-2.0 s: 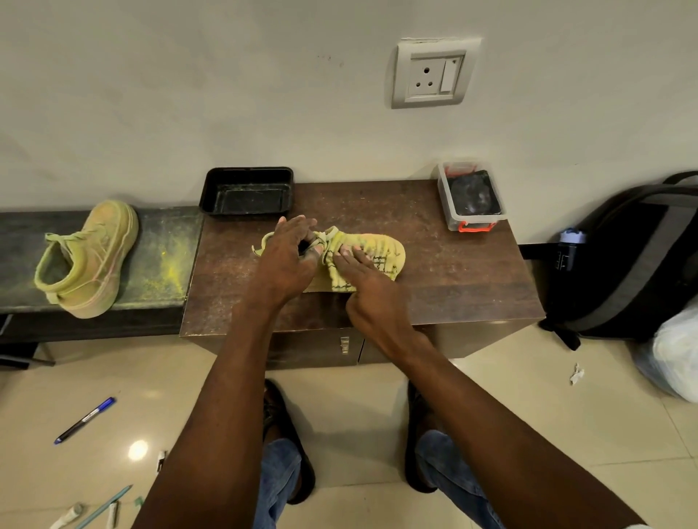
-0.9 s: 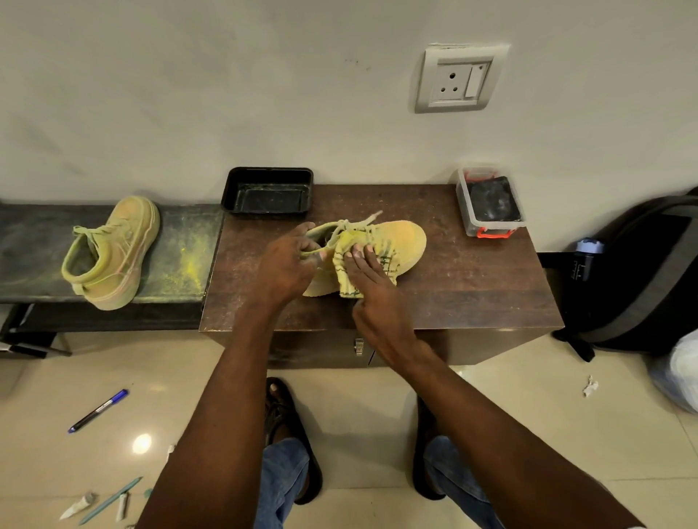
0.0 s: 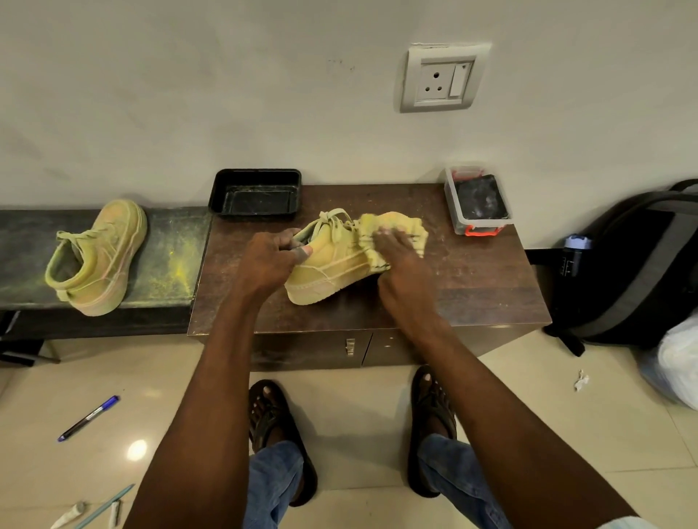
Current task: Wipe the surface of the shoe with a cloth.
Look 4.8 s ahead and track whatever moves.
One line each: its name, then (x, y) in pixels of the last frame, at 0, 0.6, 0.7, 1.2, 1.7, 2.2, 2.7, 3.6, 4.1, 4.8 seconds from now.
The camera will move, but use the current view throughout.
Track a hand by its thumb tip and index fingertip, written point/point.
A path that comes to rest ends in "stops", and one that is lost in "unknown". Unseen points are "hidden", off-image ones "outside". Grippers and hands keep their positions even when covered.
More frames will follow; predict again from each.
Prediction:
pale yellow high-top sneaker: (344, 255) (346, 250) (349, 248) (349, 247) (348, 240) (347, 237) (352, 244) (350, 263) (366, 272) (349, 263)
yellow checked cloth: (390, 238) (370, 250) (347, 255) (376, 239) (379, 243) (366, 249) (369, 250) (410, 228) (414, 244) (394, 269)
left hand: (310, 250)/(307, 265) (308, 244)/(307, 255) (305, 242)/(310, 250) (297, 240)/(300, 241) (296, 236)/(296, 238) (293, 234)/(295, 239) (300, 243)/(299, 235) (316, 246)/(318, 229) (354, 249)/(336, 234) (358, 241)/(321, 209)
right hand: (397, 275)/(385, 230) (366, 290)/(342, 245) (351, 295)/(323, 252) (367, 278)/(356, 234) (378, 283)/(363, 235) (360, 289)/(339, 242) (377, 286)/(358, 240) (422, 260)/(410, 219) (430, 256)/(416, 254) (402, 270)/(390, 274)

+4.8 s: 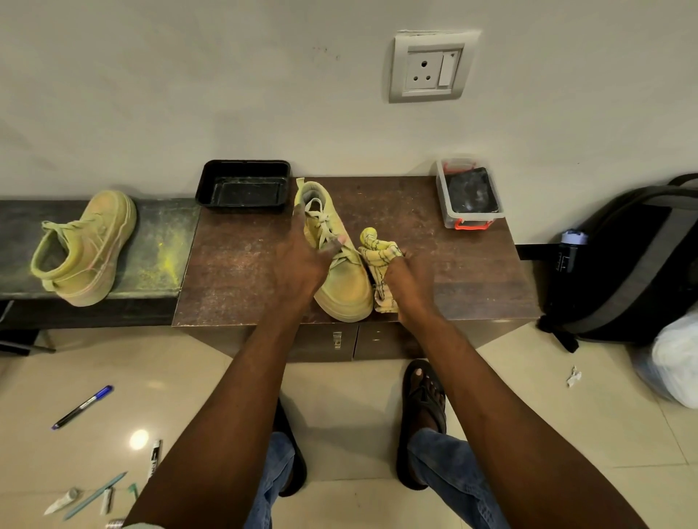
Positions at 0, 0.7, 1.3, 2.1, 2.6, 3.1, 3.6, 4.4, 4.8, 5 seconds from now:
pale yellow high-top sneaker: (334, 255) (310, 250) (310, 245) (322, 249) (318, 249) (315, 248) (306, 252) (319, 267) (323, 266) (327, 263)
yellow checked cloth: (378, 262) (359, 238) (316, 300) (323, 308) (322, 313) (322, 304) (332, 292) (372, 248) (390, 244) (325, 274)
left hand: (342, 233)/(305, 200) (291, 238)/(295, 208) (292, 230)/(285, 225) (317, 232)/(302, 223) (308, 235)/(295, 231) (304, 236)/(291, 230) (292, 238)/(281, 233) (312, 245)/(309, 236) (315, 247)/(311, 238) (315, 248)/(314, 237)
right hand: (387, 263)/(374, 267) (374, 269)/(358, 230) (328, 341)/(294, 313) (328, 349)/(297, 325) (334, 344)/(303, 322) (339, 336)/(301, 315) (352, 320)/(317, 287) (376, 292)/(350, 253) (397, 289)/(375, 248) (348, 310)/(311, 279)

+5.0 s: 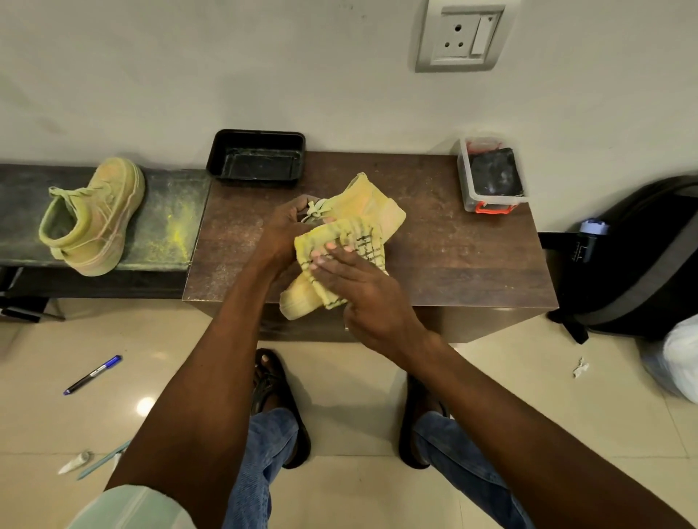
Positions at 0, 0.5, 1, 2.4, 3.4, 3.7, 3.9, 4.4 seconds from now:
pale yellow high-top sneaker: (342, 242) (342, 248) (351, 253) (353, 253) (337, 244) (336, 247) (336, 246) (345, 242)
yellow checked cloth: (341, 253) (368, 229) (404, 220) (401, 204) (391, 216) (354, 228) (360, 230) (351, 236)
left hand: (331, 226)/(331, 214) (330, 222)/(331, 214) (334, 213)/(339, 217) (331, 216)/(334, 222) (317, 217)/(315, 219) (311, 219)/(309, 219) (315, 216)/(310, 219) (321, 216)/(320, 217)
right hand: (365, 291)/(327, 258) (385, 273)/(350, 237) (403, 263)/(377, 224) (404, 244)/(385, 205) (395, 261)/(366, 223) (372, 270)/(337, 237) stops

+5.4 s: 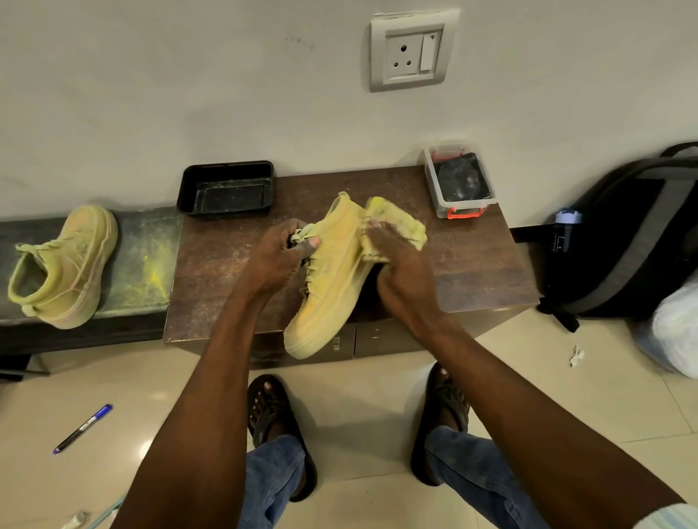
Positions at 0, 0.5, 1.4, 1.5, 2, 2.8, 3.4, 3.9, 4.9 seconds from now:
pale yellow high-top sneaker: (332, 275) (332, 272) (324, 266) (324, 271) (324, 267) (328, 269) (334, 270) (312, 262) (305, 261)
yellow checked cloth: (392, 228) (332, 253) (323, 271) (365, 241) (346, 255) (348, 241) (392, 233) (383, 246) (370, 236)
left hand: (317, 241)/(316, 246) (309, 250)/(308, 247) (304, 239)/(298, 245) (305, 238)/(298, 245) (299, 239)/(293, 244) (302, 244)/(297, 248) (319, 238)/(316, 238) (338, 256)/(336, 229) (339, 246)/(338, 231)
right hand: (384, 275)/(357, 238) (343, 293)/(306, 261) (361, 296)/(321, 271) (388, 278)/(354, 247) (352, 303)/(320, 279) (365, 275)/(333, 249) (400, 241)/(392, 212) (389, 244)/(378, 256) (376, 261)/(363, 240)

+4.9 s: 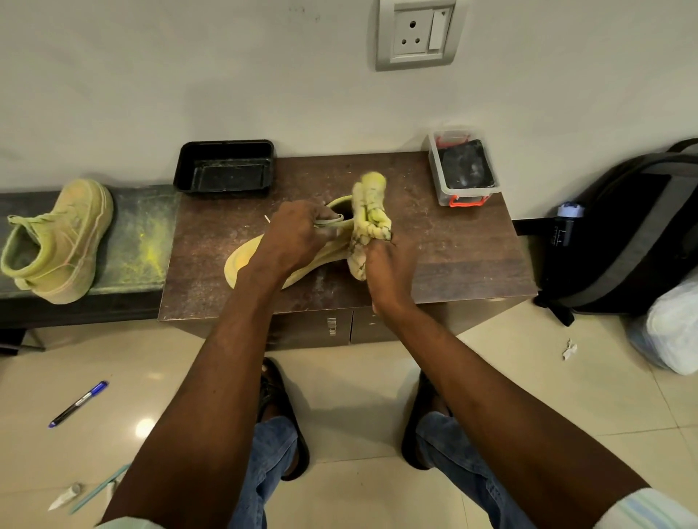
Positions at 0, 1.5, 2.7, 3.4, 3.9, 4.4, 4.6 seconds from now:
pale yellow high-top sneaker: (303, 244) (336, 264) (346, 232) (354, 245) (343, 234) (328, 226) (326, 223)
yellow checked cloth: (370, 220) (383, 238) (373, 225) (390, 206) (351, 218) (367, 239) (342, 262)
left hand: (338, 230)/(338, 214) (334, 263)/(355, 217) (311, 254)/(324, 252) (318, 258)/(334, 258) (299, 250)/(315, 251) (283, 244)/(293, 245) (284, 241)/(291, 244)
right hand: (375, 246)/(362, 224) (400, 247)/(389, 251) (383, 264)/(370, 221) (388, 242)/(376, 201) (363, 256)/(342, 217) (379, 273)/(361, 233) (352, 299)/(330, 254)

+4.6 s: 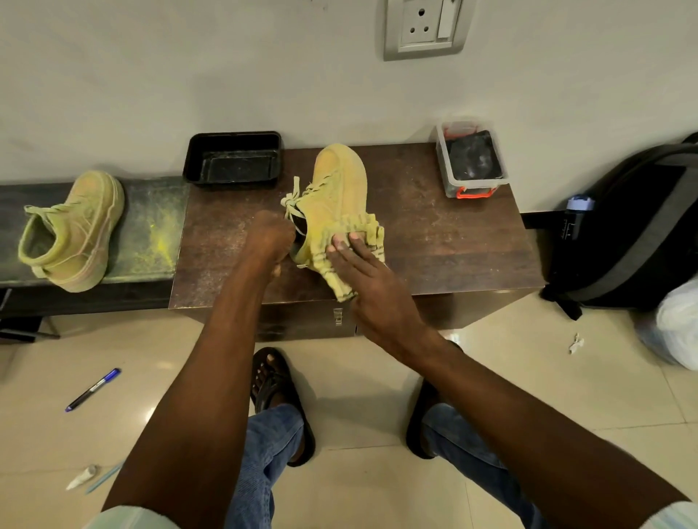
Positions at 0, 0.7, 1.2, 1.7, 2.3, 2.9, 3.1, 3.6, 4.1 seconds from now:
pale yellow high-top sneaker: (332, 214) (330, 212) (348, 232) (343, 250) (338, 231) (335, 211) (333, 216) (235, 234) (103, 225)
yellow checked cloth: (348, 252) (381, 225) (401, 197) (370, 188) (394, 193) (366, 253) (402, 217) (318, 225) (224, 236)
left hand: (290, 232)/(297, 234) (289, 227)/(300, 229) (303, 237)/(319, 243) (309, 247)/(316, 257) (298, 234)/(313, 232) (291, 226)/(309, 224) (290, 229)/(304, 231) (180, 251)/(196, 250) (50, 248)/(56, 235)
right hand: (358, 288)/(336, 244) (398, 256)/(387, 219) (398, 228)/(389, 191) (386, 232)/(364, 199) (398, 223)/(389, 193) (393, 251)/(370, 243) (408, 239)/(399, 210) (324, 239)/(320, 212) (224, 250)/(226, 224)

